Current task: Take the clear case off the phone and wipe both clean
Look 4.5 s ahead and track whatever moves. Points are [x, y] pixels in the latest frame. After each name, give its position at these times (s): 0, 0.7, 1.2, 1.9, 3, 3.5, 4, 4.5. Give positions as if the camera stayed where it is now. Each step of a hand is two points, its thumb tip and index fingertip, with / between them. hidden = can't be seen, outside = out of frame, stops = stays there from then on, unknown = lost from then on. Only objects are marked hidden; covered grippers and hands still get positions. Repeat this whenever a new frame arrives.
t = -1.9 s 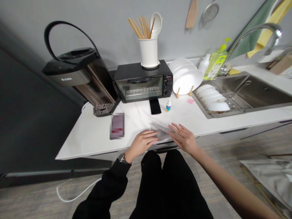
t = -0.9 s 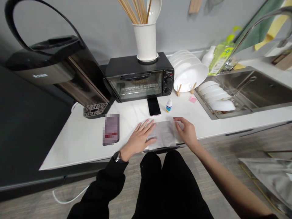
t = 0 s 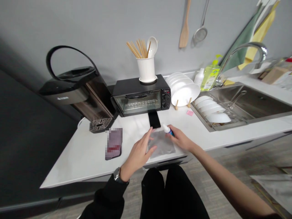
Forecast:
small white and blue spray bottle: [168, 130] [205, 158] [171, 137] hidden [182, 112] stops
clear phone case: hidden hidden hidden hidden hidden hidden [158, 120] [157, 115]
left hand: [154, 146]/[153, 129] [143, 140]/[141, 146] [142, 139]/[140, 146] [141, 139]/[141, 146] [158, 154]/[157, 139] [160, 119]/[150, 115] [158, 127]/[158, 116] [157, 121]/[153, 109]
right hand: [165, 133]/[164, 132] [204, 151]/[193, 141] [168, 139]/[160, 133] [166, 141]/[161, 138] [176, 115]/[185, 103] [181, 136]/[179, 135] [160, 112]/[160, 116] [162, 111]/[160, 114]

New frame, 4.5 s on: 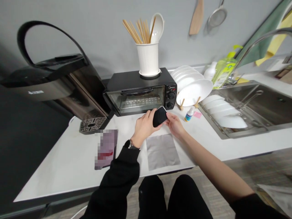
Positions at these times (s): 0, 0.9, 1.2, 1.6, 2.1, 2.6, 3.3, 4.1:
grey cleaning cloth: [162, 151] [162, 151] [162, 151] [162, 151] [162, 151] [166, 149] [167, 142] [158, 149]
black smartphone: [159, 117] [144, 118] [148, 113] [156, 122] [155, 124] stops
clear phone case: [160, 116] [159, 119] [170, 128] [167, 126] [158, 136] [139, 151] [159, 147] [162, 145]
left hand: [160, 124]/[155, 110] [149, 115]/[143, 103] [153, 119]/[148, 105] [161, 129]/[162, 119] [159, 141]/[151, 121] [138, 162]/[130, 144] [157, 157]/[149, 133] [155, 156]/[148, 131]
right hand: [166, 112]/[163, 115] [170, 110]/[165, 113] [173, 109]/[168, 116] [172, 109]/[168, 116] [170, 121]/[164, 126] [174, 142]/[178, 143] [157, 158]/[160, 143] [157, 169]/[155, 155]

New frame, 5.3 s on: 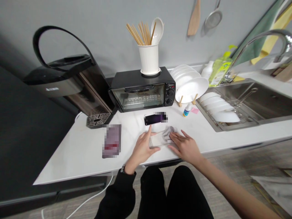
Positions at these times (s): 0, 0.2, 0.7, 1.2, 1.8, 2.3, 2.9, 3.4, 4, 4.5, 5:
grey cleaning cloth: [170, 136] [156, 144] [157, 143] [160, 143] [175, 138] [176, 138] [173, 136] [168, 137] [158, 142] [161, 141] [166, 138]
left hand: [159, 148]/[151, 124] [158, 150]/[150, 125] [153, 150]/[150, 126] [157, 151]/[151, 126] [159, 150]/[153, 125] [159, 151]/[155, 126] [160, 149]/[156, 126] [159, 148]/[156, 126] [156, 148]/[156, 127] [159, 148]/[156, 126] [160, 148]/[156, 126]
right hand: [167, 145]/[167, 136] [152, 162]/[152, 147] [155, 163]/[153, 149] [158, 160]/[155, 150] [172, 147]/[169, 141] [174, 148]/[171, 142] [164, 148]/[164, 138] [161, 150]/[163, 137] [154, 159]/[154, 148] [158, 157]/[157, 147] [163, 151]/[162, 145]

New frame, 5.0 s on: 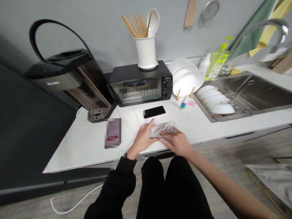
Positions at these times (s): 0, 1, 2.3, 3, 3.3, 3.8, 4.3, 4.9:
grey cleaning cloth: [163, 130] [172, 127] [161, 131] [160, 129] [174, 128] [170, 126] [160, 129] [157, 134]
right hand: [161, 141]/[160, 136] [170, 135]/[167, 131] [159, 142]/[158, 138] [157, 141]/[157, 131] [169, 135]/[167, 130] [165, 135]/[164, 128] [160, 138]/[159, 130] [156, 146]/[154, 137]

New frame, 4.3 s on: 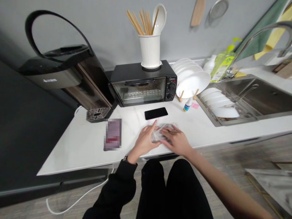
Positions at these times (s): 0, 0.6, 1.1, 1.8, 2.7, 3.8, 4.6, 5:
grey cleaning cloth: [163, 132] [159, 138] [159, 136] [177, 133] [168, 136] [174, 133] [162, 133] [163, 134]
left hand: [160, 142]/[158, 120] [159, 143]/[159, 121] [159, 142]/[160, 121] [161, 143]/[161, 122] [161, 143]/[160, 121] [162, 142]/[162, 125] [162, 143]/[160, 122] [161, 144]/[160, 123]
right hand: [162, 141]/[161, 133] [158, 150]/[156, 140] [165, 146]/[155, 141] [182, 142]/[170, 137] [169, 148]/[164, 141] [172, 141]/[172, 130] [168, 136]/[165, 128] [170, 133]/[166, 128]

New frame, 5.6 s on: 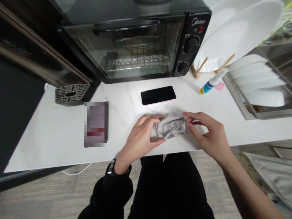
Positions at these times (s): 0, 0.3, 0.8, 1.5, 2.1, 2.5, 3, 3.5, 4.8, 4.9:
grey cleaning cloth: [172, 126] [173, 125] [174, 126] [175, 116] [166, 111] [164, 114] [162, 117] [163, 117] [171, 106] [163, 118]
clear phone case: [168, 127] [168, 127] [169, 126] [164, 118] [159, 114] [160, 116] [170, 112] [170, 111] [163, 115] [169, 118]
left hand: [164, 139]/[161, 124] [163, 140]/[159, 122] [164, 138]/[162, 117] [157, 129]/[160, 106] [153, 125]/[157, 101] [155, 125]/[158, 100] [160, 126]/[163, 101] [160, 125]/[165, 101] [159, 125]/[163, 100] [162, 128]/[166, 103]
right hand: [188, 123]/[183, 115] [186, 125]/[181, 116] [180, 144]/[174, 131] [180, 136]/[173, 125] [173, 121]/[170, 116] [174, 134]/[164, 122] [171, 149]/[157, 126] [171, 149]/[157, 126] [174, 128]/[169, 114] [171, 143]/[162, 120]

